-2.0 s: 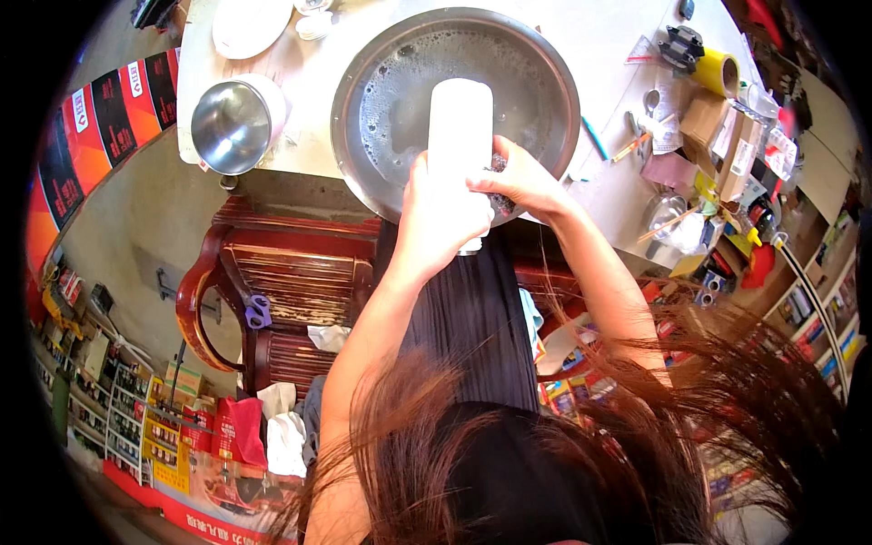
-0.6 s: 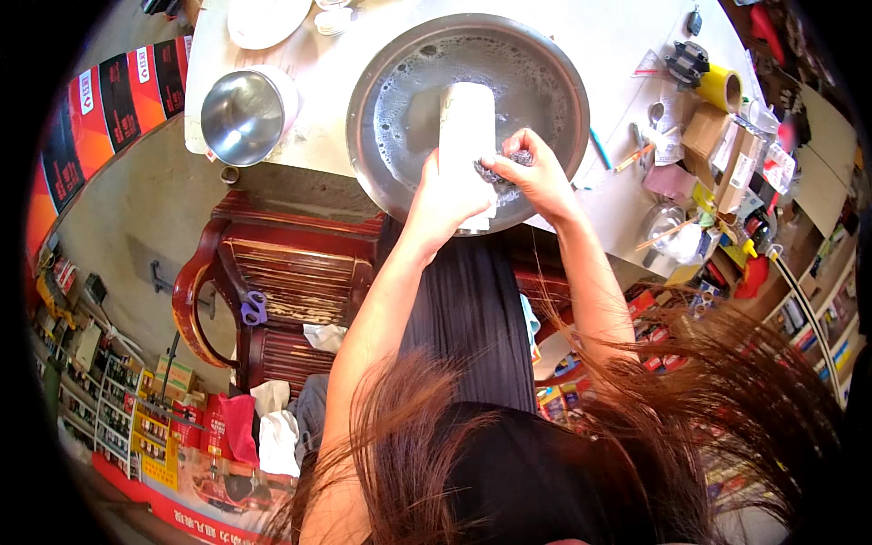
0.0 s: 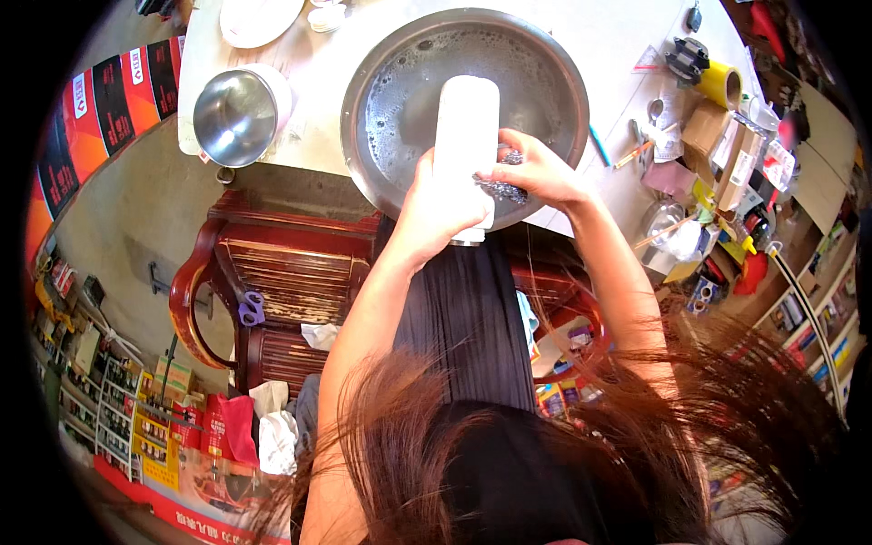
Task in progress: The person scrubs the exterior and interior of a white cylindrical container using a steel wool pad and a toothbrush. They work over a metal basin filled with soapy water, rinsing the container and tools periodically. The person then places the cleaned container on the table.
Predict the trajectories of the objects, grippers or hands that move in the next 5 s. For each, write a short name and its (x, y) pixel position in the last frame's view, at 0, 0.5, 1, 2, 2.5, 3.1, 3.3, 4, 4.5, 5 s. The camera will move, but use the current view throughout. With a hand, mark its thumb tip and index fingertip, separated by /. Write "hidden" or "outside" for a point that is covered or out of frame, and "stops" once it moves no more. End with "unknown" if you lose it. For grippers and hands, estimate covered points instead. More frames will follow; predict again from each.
steel wool pad: (504, 183) (500, 188) (513, 202) (518, 203) (495, 200) (496, 197) (498, 202) (489, 194) (525, 115) (469, 151)
left hand: (483, 207)/(452, 147) (487, 211)/(450, 144) (488, 222)/(454, 155) (496, 228)/(454, 157) (489, 225)/(442, 161) (486, 223)/(437, 160) (486, 225)/(434, 158) (480, 222)/(439, 155) (466, 190)/(443, 145) (438, 159)/(448, 142)
right hand: (477, 176)/(474, 143) (476, 181)/(469, 150) (490, 188)/(480, 165) (488, 192)/(483, 164) (473, 186)/(471, 168) (479, 186)/(476, 171) (479, 194)/(480, 170) (469, 187)/(473, 165) (489, 126)/(511, 110) (474, 183)/(463, 159)

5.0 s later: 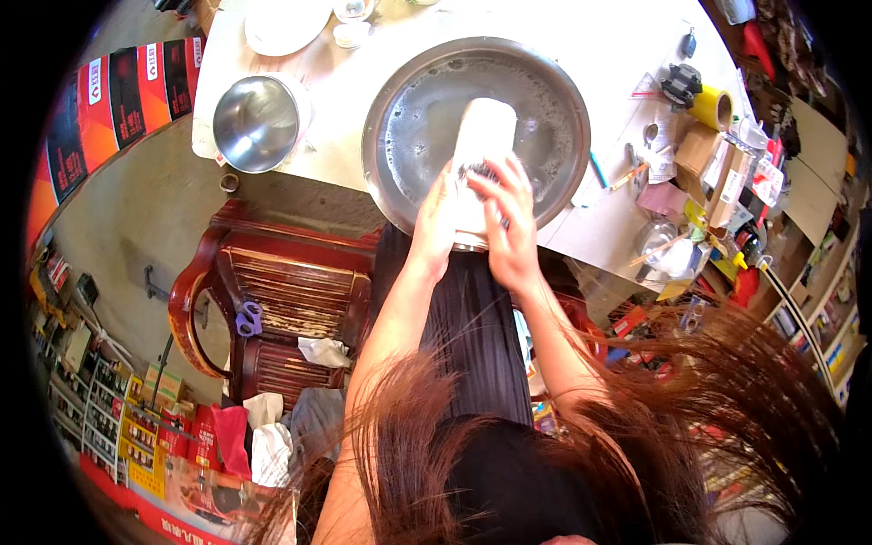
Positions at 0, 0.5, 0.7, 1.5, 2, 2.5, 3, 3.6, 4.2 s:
white cylindrical bottle: (477, 173) (461, 185) (466, 177) (464, 186) (465, 181) (473, 184) (480, 185) (476, 191) (462, 174)
steel wool pad: (480, 173) (509, 149) (507, 177) (511, 143) (505, 188) (513, 198) (517, 204) (528, 213) (505, 174)
left hand: (449, 180)/(457, 164) (451, 199)/(469, 195) (448, 181)/(468, 178) (427, 184)/(473, 189) (434, 180)/(477, 176) (444, 184)/(483, 186) (461, 187)/(481, 178) (433, 185)/(490, 188) (426, 174)/(472, 170)
right hand: (484, 203)/(474, 180) (501, 144)/(499, 133) (505, 188)/(499, 168) (501, 136)/(501, 130) (484, 193)/(498, 157) (487, 204)/(478, 173) (485, 200)/(482, 182) (500, 206)/(500, 186) (501, 182)/(497, 169)

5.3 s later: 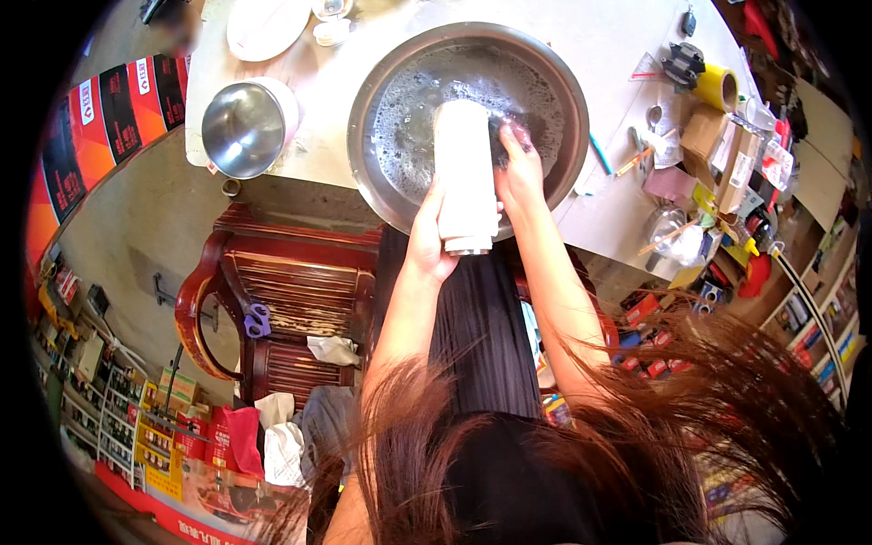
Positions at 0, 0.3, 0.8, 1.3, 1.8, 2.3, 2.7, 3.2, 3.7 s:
white cylindrical bottle: (465, 177) (463, 170) (483, 196) (473, 191) (467, 187) (480, 192) (486, 190) (480, 173) (488, 196)
steel wool pad: (504, 139) (482, 168) (495, 111) (510, 133) (516, 134) (498, 108) (501, 110) (472, 164) (514, 110)
left hand: (437, 177)/(477, 175) (433, 171)/(463, 160) (502, 226)/(456, 163) (496, 226)/(449, 168) (473, 213)/(444, 173) (485, 219)/(457, 172) (501, 227)/(455, 165) (488, 225)/(437, 170) (499, 235)/(474, 183)
right hand: (505, 126)/(500, 118) (489, 202)/(469, 181) (500, 143)/(482, 122) (483, 126)/(483, 119) (504, 119)/(498, 119) (505, 141)/(487, 122) (509, 145)/(492, 124) (490, 200)/(463, 176) (511, 114)/(499, 105)

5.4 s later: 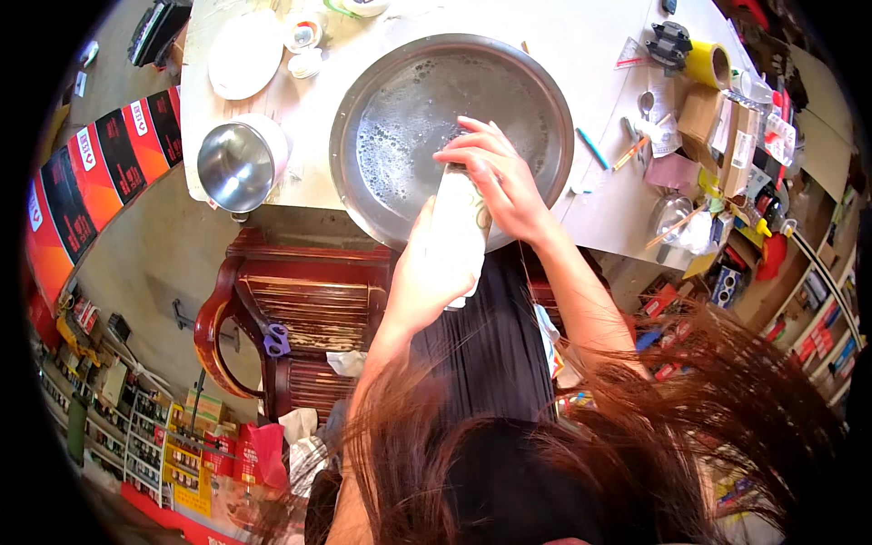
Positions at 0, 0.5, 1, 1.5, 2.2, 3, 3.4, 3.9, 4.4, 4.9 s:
steel wool pad: (461, 142) (465, 134) (483, 143) (477, 153) (510, 141) (495, 161) (503, 165) (490, 146) (475, 146) (470, 143)
left hand: (473, 268)/(444, 197) (461, 227)/(475, 213) (444, 202)/(462, 199) (477, 224)/(466, 189) (489, 238)/(448, 179) (484, 230)/(447, 175) (490, 234)/(451, 175) (484, 223)/(431, 171) (489, 213)/(448, 192) (485, 211)/(436, 192)
right hand: (467, 163)/(446, 158) (487, 126)/(463, 129) (479, 141)/(471, 139) (485, 154)/(474, 154) (528, 121)/(496, 123) (481, 154)/(468, 132) (490, 147)/(455, 142) (472, 130)/(450, 135) (448, 154)/(455, 145) (439, 153)/(462, 142)

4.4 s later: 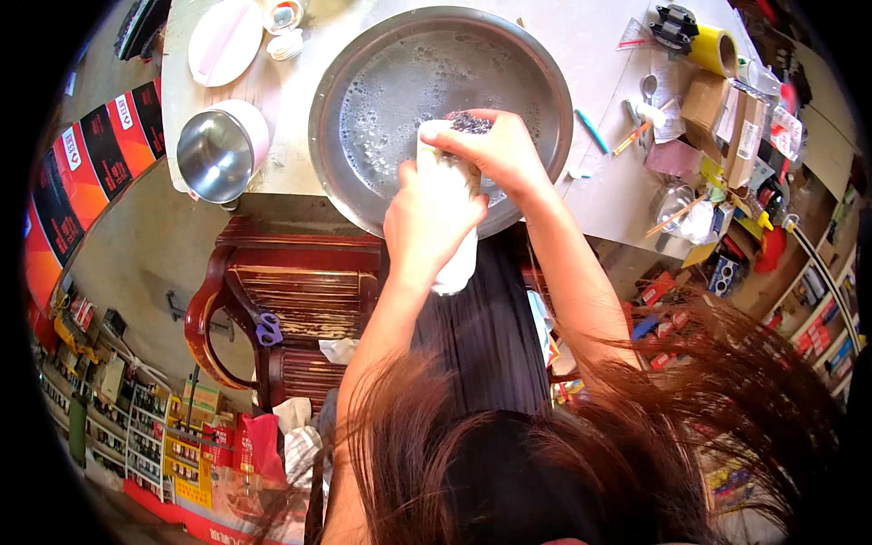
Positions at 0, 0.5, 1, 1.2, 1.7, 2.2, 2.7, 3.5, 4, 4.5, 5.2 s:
white cylindrical bottle: (450, 204) (449, 204) (471, 208) (461, 206) (464, 219) (463, 229) (467, 232) (448, 213) (444, 200) (446, 196) (465, 217)
steel wool pad: (469, 127) (463, 123) (499, 117) (483, 127) (487, 119) (487, 139) (506, 145) (450, 137) (484, 125) (476, 132) (482, 142)
left hand: (483, 199)/(439, 176) (479, 197)/(426, 175) (490, 195)/(476, 168) (487, 198)/(444, 175) (475, 205)/(475, 179) (475, 212)/(470, 181) (464, 209)/(489, 194) (473, 220)/(425, 194) (471, 212)/(423, 186) (468, 180)/(430, 170) (492, 211)/(450, 186)
right hand: (438, 134)/(447, 126) (429, 134)/(455, 122) (497, 93)/(447, 95) (453, 124)/(449, 114) (480, 118)/(435, 109) (470, 121)/(428, 121) (492, 128)/(436, 125) (426, 157)/(435, 140) (460, 111)/(450, 129) (481, 106)/(464, 113) (449, 145)/(448, 129)

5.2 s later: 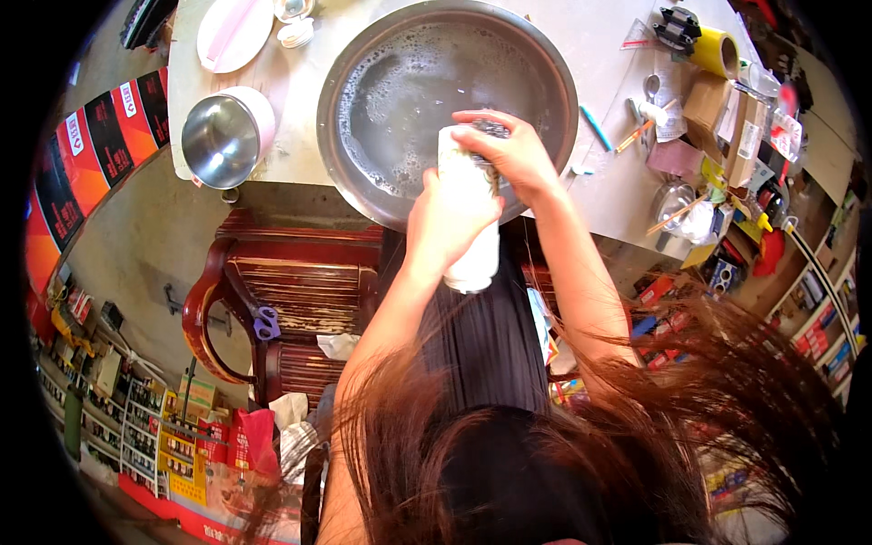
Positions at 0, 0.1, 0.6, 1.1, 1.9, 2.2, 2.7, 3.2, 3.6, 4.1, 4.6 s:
white cylindrical bottle: (469, 207) (464, 200) (456, 195) (450, 187) (459, 194) (474, 191) (469, 188) (471, 190) (466, 192) (450, 172) (455, 175)
steel wool pad: (486, 134) (480, 127) (480, 124) (488, 112) (484, 132) (503, 126) (459, 120) (451, 115) (497, 119) (474, 146) (467, 160)
left hand: (495, 201)/(453, 177) (491, 201)/(436, 179) (485, 198)/(433, 174) (471, 176)/(436, 157) (486, 196)/(434, 157) (496, 196)/(458, 164) (497, 184)/(441, 173) (501, 182)/(443, 167) (463, 167)/(476, 164) (409, 135)/(451, 133) (423, 127)/(458, 126)
right hand: (454, 135)/(453, 121) (448, 136)/(452, 122) (450, 118)/(447, 115) (491, 88)/(474, 100) (450, 118)/(448, 111) (469, 111)/(450, 104) (422, 133)/(480, 91) (422, 134)/(479, 93) (476, 94)/(477, 101) (457, 142)/(457, 133) (451, 154)/(457, 106)

